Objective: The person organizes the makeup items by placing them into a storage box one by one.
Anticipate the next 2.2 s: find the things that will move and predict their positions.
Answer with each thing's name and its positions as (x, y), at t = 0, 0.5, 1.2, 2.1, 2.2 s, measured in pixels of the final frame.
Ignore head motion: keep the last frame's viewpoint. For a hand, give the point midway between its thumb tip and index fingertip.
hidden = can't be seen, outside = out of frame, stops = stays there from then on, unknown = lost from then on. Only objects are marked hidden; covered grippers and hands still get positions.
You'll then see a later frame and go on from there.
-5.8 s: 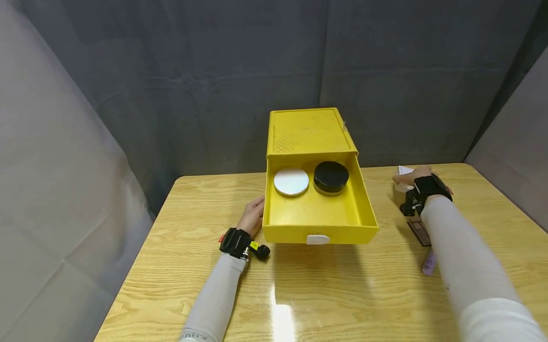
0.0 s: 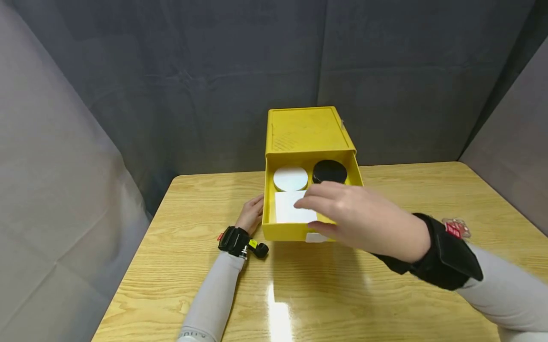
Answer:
yellow drawer with white handle: (316, 198) (316, 198) (317, 200) (314, 184) (314, 181)

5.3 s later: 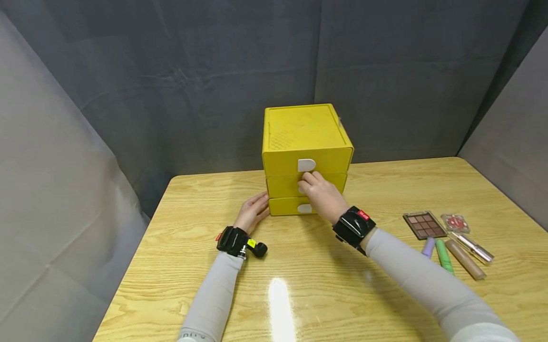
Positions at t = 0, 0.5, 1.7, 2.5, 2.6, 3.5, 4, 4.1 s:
yellow drawer with white handle: hidden (307, 191) (311, 207) (313, 216) stops

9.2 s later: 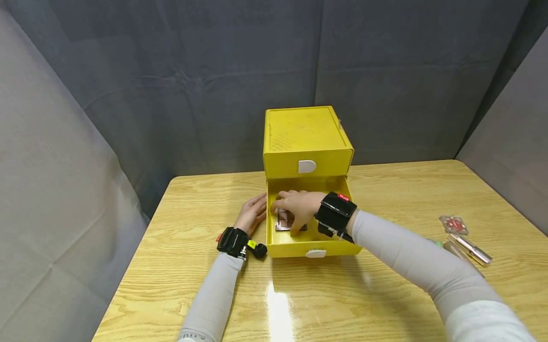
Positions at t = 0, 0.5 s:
right hand: (282, 220) (282, 201)

